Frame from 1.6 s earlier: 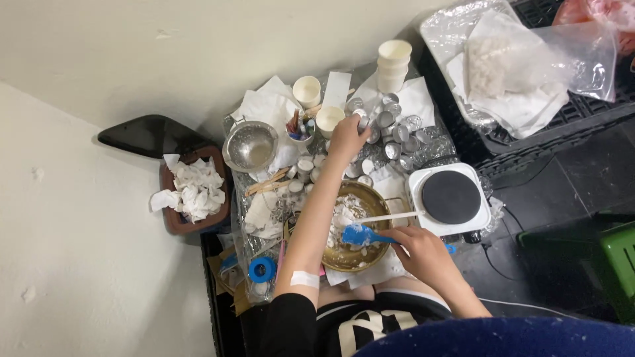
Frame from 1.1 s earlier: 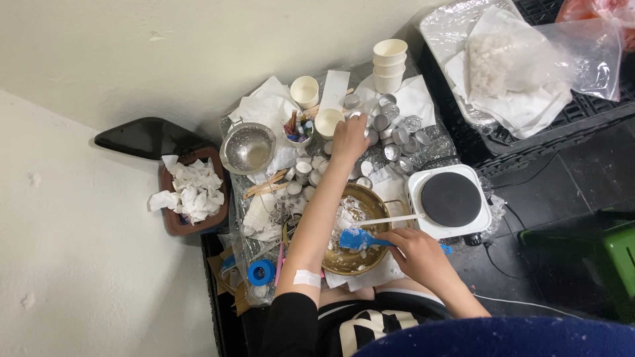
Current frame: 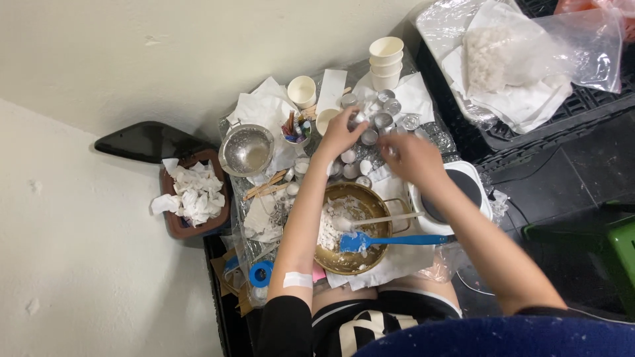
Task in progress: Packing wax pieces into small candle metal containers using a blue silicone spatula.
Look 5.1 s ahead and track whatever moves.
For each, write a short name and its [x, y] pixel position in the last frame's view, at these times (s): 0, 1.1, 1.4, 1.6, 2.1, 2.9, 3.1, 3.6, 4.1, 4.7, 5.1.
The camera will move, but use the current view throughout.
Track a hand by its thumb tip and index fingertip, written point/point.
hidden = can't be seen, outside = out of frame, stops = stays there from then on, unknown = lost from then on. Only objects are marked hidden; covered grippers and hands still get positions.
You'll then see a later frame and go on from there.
blue silicone spatula: [389, 241] [389, 241] [389, 241] [389, 241] [389, 241] [389, 241] [389, 241] [389, 241] [389, 241] [360, 240] [339, 219]
small metal tealight container: [358, 118] [352, 119] [336, 137] [323, 157] [320, 235] [317, 261] [320, 265] [280, 273] [289, 265] [285, 247] [279, 241]
left hand: [367, 125]/[360, 111] [355, 119]/[355, 117] [331, 130]/[345, 126] [315, 152]/[329, 145] [310, 244]/[324, 225] [303, 269]/[318, 250] [308, 276]/[324, 254] [274, 282]/[285, 260] [301, 269]/[288, 250] [298, 251]/[277, 238] [291, 246]/[274, 234]
right hand: [384, 153]/[379, 145] [380, 126]/[382, 123] [354, 137]/[351, 121] [345, 162]/[338, 141] [333, 241]/[336, 207] [342, 267]/[344, 238] [336, 270]/[344, 239] [336, 248]/[336, 224] [370, 173]/[359, 160] [359, 252]/[355, 239] [342, 224]/[333, 223]

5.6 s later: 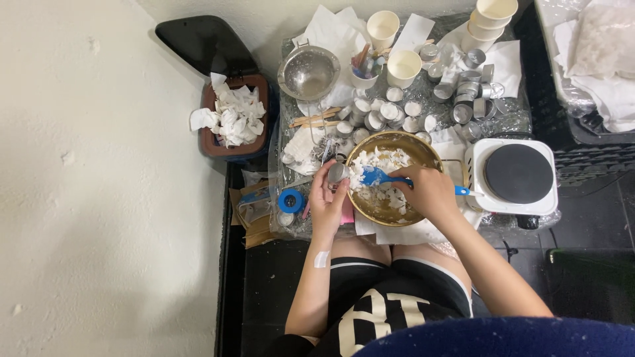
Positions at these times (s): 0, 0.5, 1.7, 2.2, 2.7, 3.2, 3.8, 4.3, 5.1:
blue silicone spatula: [402, 180] [432, 178] [420, 199] [402, 191] [431, 185] [434, 186] [444, 178] [438, 195] [446, 186]
small metal tealight container: [337, 174] [360, 175] [349, 170] [348, 177] [362, 176] [390, 173] [383, 175] stops
left hand: [347, 181]/[335, 162] [367, 187]/[352, 158] [356, 178]/[342, 163] [354, 185]/[341, 170] [369, 187]/[350, 167] [396, 184]/[383, 165] [385, 188]/[379, 163] stops
right hand: [393, 186]/[391, 177] [427, 183]/[427, 171] [415, 206]/[410, 199] [393, 194]/[390, 185] [419, 190]/[418, 177] [435, 192]/[423, 179] [447, 188]/[444, 182] [447, 201]/[437, 195] [444, 192]/[443, 181]

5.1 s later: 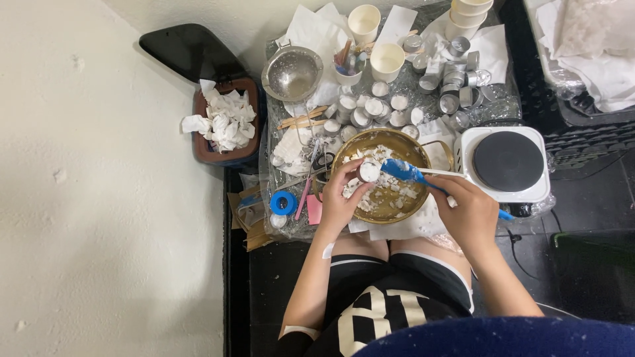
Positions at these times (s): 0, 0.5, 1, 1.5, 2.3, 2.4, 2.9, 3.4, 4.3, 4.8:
blue silicone spatula: [429, 182] [411, 185] [415, 180] [370, 186] [399, 193] [412, 185] [408, 177] [407, 186] [400, 189] [419, 185]
small metal tealight container: [368, 173] [368, 173] [355, 171] [335, 163] [349, 153] [355, 158] [383, 168] [382, 170] [370, 170] [370, 172]
left hand: [372, 186]/[360, 164] [364, 184]/[362, 161] [356, 180]/[354, 160] [333, 169]/[329, 156] [342, 162]/[341, 146] [350, 166]/[347, 150] [386, 179]/[377, 165] [384, 180]/[377, 168] [368, 178]/[368, 160] [367, 182]/[363, 162]
right hand: [429, 188]/[427, 177] [419, 190]/[411, 181] [422, 190]/[416, 177] [373, 194]/[367, 183] [409, 196]/[396, 189] [419, 190]/[407, 181] [414, 192]/[409, 172] [420, 203]/[406, 182] [417, 204]/[399, 186] [429, 199]/[417, 178]

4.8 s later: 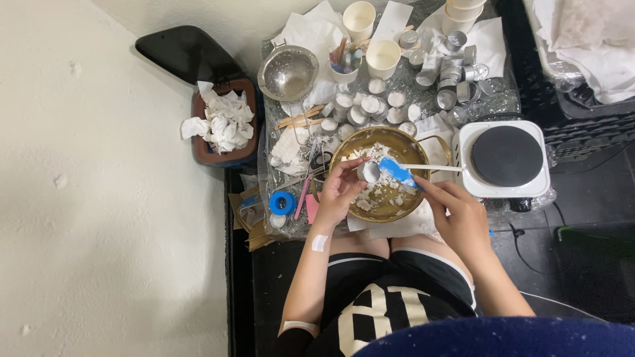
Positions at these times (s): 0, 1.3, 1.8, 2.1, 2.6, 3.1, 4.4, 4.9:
blue silicone spatula: [417, 185] [414, 196] [401, 187] stops
small metal tealight container: [368, 173] [366, 168] [364, 172] [374, 180] [382, 187] [387, 188] [359, 173] [362, 182]
left hand: [365, 183]/[361, 162] [367, 183]/[359, 158] [361, 183]/[353, 159] [373, 193]/[366, 172] [379, 199]/[376, 180] [385, 199]/[380, 179] [358, 183]/[352, 167] [354, 190]/[355, 168]
right hand: [427, 199]/[414, 178] [421, 207]/[413, 189] [394, 188]/[389, 163] [400, 188]/[405, 153] [403, 184]/[404, 152] [409, 181]/[404, 157] [399, 189]/[398, 174] [381, 199]/[390, 194]

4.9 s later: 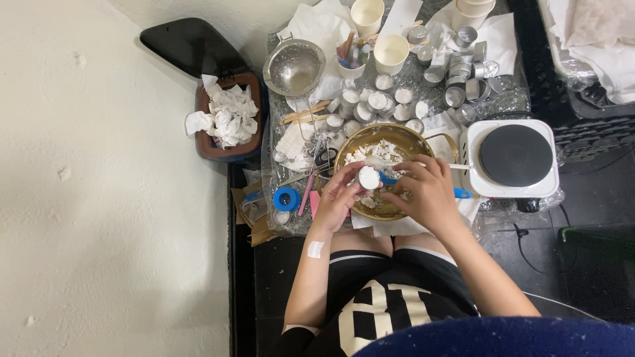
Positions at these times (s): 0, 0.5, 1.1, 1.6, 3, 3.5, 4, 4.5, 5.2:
small metal tealight container: [368, 178] [366, 174] [353, 170] [361, 168] [362, 166] [364, 168] [365, 171] stops
long white spoon: [417, 165] [414, 168] [409, 158] [409, 171] [408, 185] [424, 156] [423, 164] [418, 173] [414, 180]
left hand: [359, 185]/[361, 163] [373, 184]/[363, 159] [363, 183]/[351, 159] [366, 182]/[356, 155] [363, 176]/[366, 167] [371, 180]/[356, 157] [368, 185]/[360, 156] [369, 183]/[365, 155] [378, 185]/[369, 158]
right hand: [387, 195]/[397, 190] [400, 187]/[400, 177] [415, 166]/[407, 153] [424, 178]/[416, 167] [416, 193]/[412, 184] [437, 162]/[433, 153] [436, 170]/[427, 159] [433, 178]/[422, 169] [423, 187]/[418, 177]

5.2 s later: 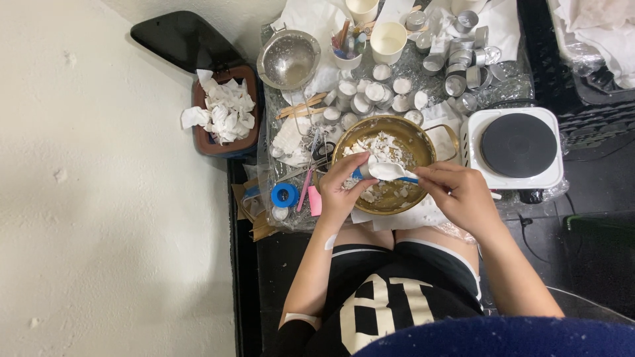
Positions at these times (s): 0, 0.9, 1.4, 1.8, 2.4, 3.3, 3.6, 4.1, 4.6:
blue silicone spatula: [411, 179] [411, 179] [411, 179] [411, 179] [411, 179] [411, 179] [401, 171] [414, 149] [436, 116]
small metal tealight container: [366, 170] [367, 169] [365, 166] [364, 169] [374, 166] [354, 173] [336, 142] [374, 84] hidden
long white spoon: [412, 176] [412, 175] [415, 171] [405, 159] [442, 170] stops
left hand: [376, 181]/[366, 153] [377, 182]/[365, 159] [367, 174]/[362, 161] [377, 180]/[355, 157] [382, 179]/[364, 164] [375, 177]/[353, 163] [350, 152]/[337, 125] [381, 97]/[374, 68] [416, 86]/[418, 68]
right hand: [422, 182]/[416, 171] [426, 179]/[420, 170] [424, 178]/[417, 170] [412, 167]/[406, 152] [392, 187]/[384, 161] [392, 184]/[394, 175] [393, 186]/[389, 169] [402, 182]/[391, 167] [406, 184]/[393, 166]

